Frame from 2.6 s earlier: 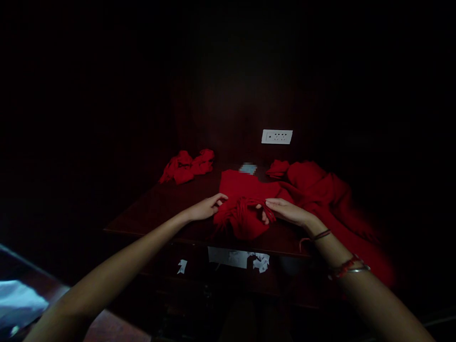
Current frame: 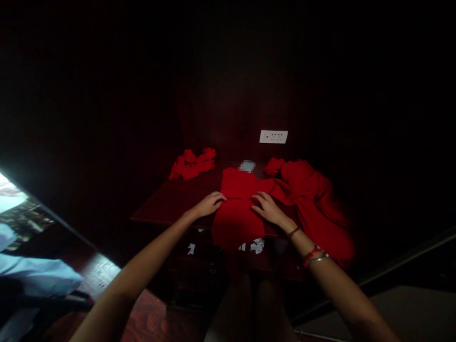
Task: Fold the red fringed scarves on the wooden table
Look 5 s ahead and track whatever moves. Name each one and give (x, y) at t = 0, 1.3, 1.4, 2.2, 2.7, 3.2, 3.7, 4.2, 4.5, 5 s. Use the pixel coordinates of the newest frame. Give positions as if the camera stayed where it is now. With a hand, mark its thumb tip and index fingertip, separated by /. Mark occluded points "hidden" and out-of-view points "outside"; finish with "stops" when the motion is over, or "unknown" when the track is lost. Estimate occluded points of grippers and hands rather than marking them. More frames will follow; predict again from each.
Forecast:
red fringed scarf: (242, 202) (245, 202) (245, 201) (247, 196) stops
left hand: (223, 205)/(227, 202) (233, 193)/(231, 183) (233, 194)/(231, 183) (236, 193)/(238, 184) unknown
right hand: (253, 207)/(252, 199) (245, 197)/(247, 186) (248, 197)/(251, 187) (269, 198)/(265, 193) (280, 185)/(277, 185) (251, 187)/(252, 182) (249, 186)/(253, 180) (264, 180)/(265, 179) (265, 166)/(266, 167) (267, 169)/(272, 170)

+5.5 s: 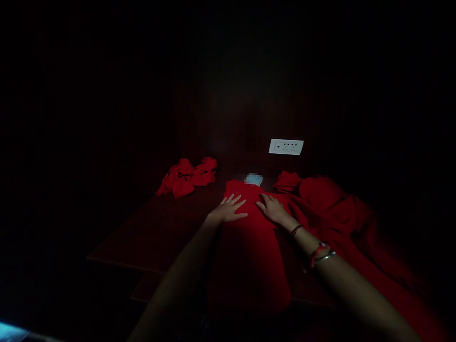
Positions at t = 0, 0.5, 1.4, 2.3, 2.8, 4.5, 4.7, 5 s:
red fringed scarf: (253, 224) (254, 225) (253, 225) (247, 218) (248, 216) (252, 220) stops
left hand: (247, 215)/(245, 200) (244, 204)/(244, 195) (233, 202)/(227, 195) (228, 197)/(222, 191) (233, 200)/(225, 193) (232, 223)/(229, 200) (228, 229)/(221, 207) (228, 192)/(222, 191)
right hand: (259, 203)/(262, 195) (248, 206)/(251, 195) (257, 208)/(264, 200) (235, 180)/(235, 181) (231, 174)/(231, 173) (240, 171)/(238, 169) (239, 173)/(236, 171) (237, 178)/(236, 170)

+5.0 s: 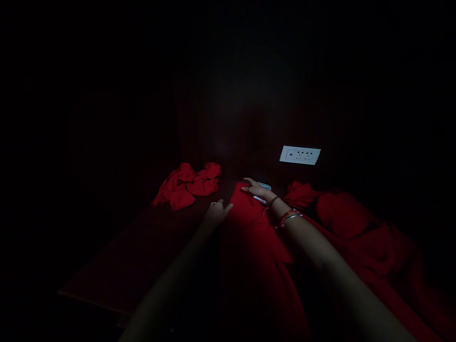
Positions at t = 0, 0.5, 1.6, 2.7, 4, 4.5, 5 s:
red fringed scarf: (256, 239) (253, 237) (254, 234) (267, 255) (255, 250) stops
left hand: (233, 207)/(225, 203) (222, 206)/(224, 201) (241, 211)/(224, 195) (228, 246)/(231, 237) (233, 207)/(235, 203) stops
right hand: (243, 189)/(242, 179) (250, 190)/(246, 178) (235, 184)/(236, 185) (254, 206)/(251, 206) (259, 187)/(259, 184) (262, 190)/(262, 179) (261, 196)/(259, 190)

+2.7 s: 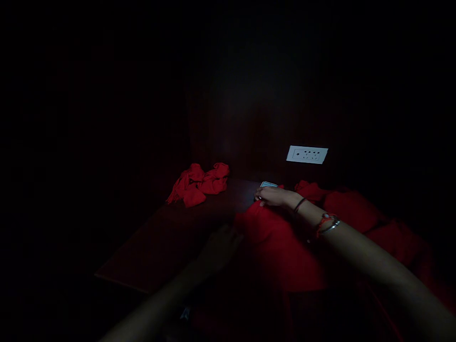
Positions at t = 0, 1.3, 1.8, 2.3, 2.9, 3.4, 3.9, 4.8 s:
red fringed scarf: (275, 249) (263, 245) (263, 243) (264, 245) (258, 241) (256, 241) (255, 241) (250, 238)
left hand: (238, 239)/(240, 232) (241, 205)/(243, 201) (240, 203)/(240, 198) (242, 202)/(241, 198) (237, 201)/(233, 200) (233, 206)/(232, 206) (232, 204)/(230, 200) (219, 199)/(223, 198)
right hand: (262, 203)/(259, 204) (266, 185)/(267, 183) (269, 188)/(269, 178) (268, 194)/(266, 188) (259, 179)/(256, 169) (248, 192)/(248, 182) (251, 190)/(245, 180) (245, 186)/(245, 177)

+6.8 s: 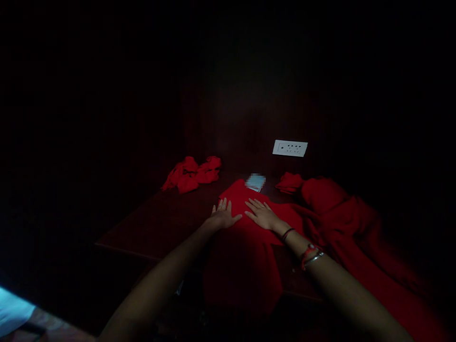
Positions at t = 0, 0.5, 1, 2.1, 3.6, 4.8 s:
red fringed scarf: (248, 233) (246, 227) (243, 228) (251, 232) (250, 235) (260, 226)
left hand: (242, 216)/(229, 202) (226, 203)/(213, 198) (229, 207)/(211, 199) (234, 200)/(232, 198) (241, 207)/(238, 197) (250, 218)/(248, 202)
right hand: (246, 213)/(245, 203) (240, 190)/(236, 189) (228, 187)/(226, 188) (248, 202)/(250, 194) (258, 220)/(258, 208) unknown

